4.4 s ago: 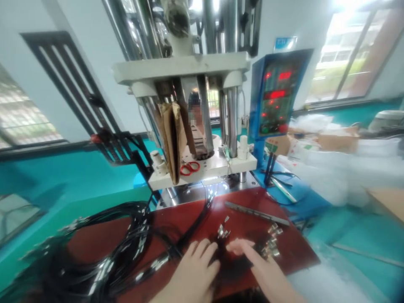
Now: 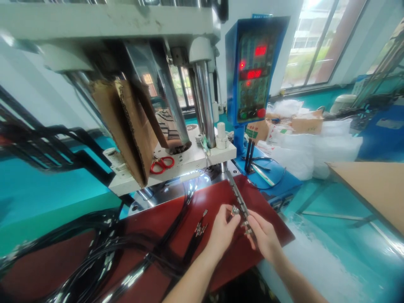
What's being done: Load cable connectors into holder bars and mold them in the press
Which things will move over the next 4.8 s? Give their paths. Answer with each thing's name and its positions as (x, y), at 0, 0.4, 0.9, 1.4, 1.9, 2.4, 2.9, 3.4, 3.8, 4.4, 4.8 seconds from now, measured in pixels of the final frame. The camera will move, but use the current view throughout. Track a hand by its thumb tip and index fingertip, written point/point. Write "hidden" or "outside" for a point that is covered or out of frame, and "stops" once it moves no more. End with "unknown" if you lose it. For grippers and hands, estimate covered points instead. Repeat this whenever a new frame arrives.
bunch of black cables with connectors: (167, 268) (169, 266) (171, 265) (169, 265) (172, 267) (173, 265) (175, 267) (174, 267) (176, 265) (173, 268) (188, 271)
left hand: (238, 216)/(237, 217) (238, 215)/(237, 222) (240, 217)/(239, 226) (237, 216)/(235, 225) (238, 213)/(233, 220) (236, 213)/(232, 219) (229, 205)/(229, 211) (230, 203)/(228, 211) (223, 198)/(223, 206) (226, 202)/(223, 208) (218, 200)/(214, 212)

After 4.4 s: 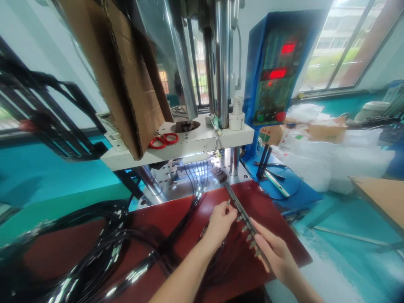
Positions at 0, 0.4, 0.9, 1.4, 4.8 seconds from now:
bunch of black cables with connectors: (177, 274) (192, 280) (199, 277) (191, 275) hidden
bunch of black cables with connectors: (165, 247) (165, 247) (165, 247) (165, 247) (205, 202)
left hand: (236, 210)/(232, 216) (228, 207)/(224, 219) (229, 213)/(226, 223) (222, 201)/(219, 213) (201, 182)/(209, 186)
right hand: (256, 235)/(249, 219) (261, 234)/(250, 221) (259, 237)/(249, 222) (250, 233)/(241, 219) (215, 154)/(213, 159)

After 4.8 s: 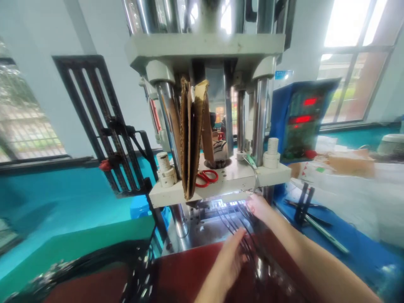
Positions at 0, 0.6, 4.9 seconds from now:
metal connector holder bar: (229, 205) (275, 222) (274, 245)
bunch of black cables with connectors: (254, 257) outside hidden
left hand: (243, 228)/(248, 232) outside (224, 249)/(218, 244)
right hand: (246, 191)/(244, 197) (303, 220)/(302, 224) unknown

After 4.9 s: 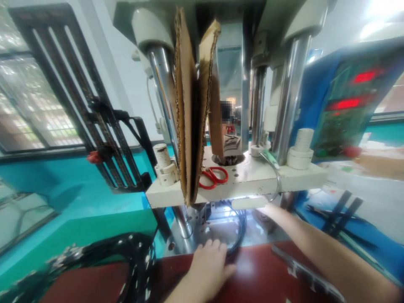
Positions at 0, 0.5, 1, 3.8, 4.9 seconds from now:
left hand: (232, 262)/(226, 253) (232, 229)/(235, 213) (231, 225)/(236, 209) (219, 212)/(221, 200) (241, 215)/(241, 203)

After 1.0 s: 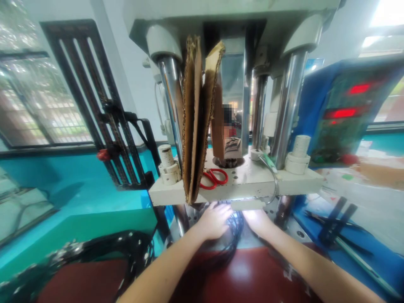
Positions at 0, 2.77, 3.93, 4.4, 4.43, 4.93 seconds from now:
left hand: (228, 226)/(234, 211) (217, 214)/(220, 202) (239, 217)/(239, 205) (245, 214)/(243, 204) (245, 214)/(243, 204) (221, 201)/(218, 203)

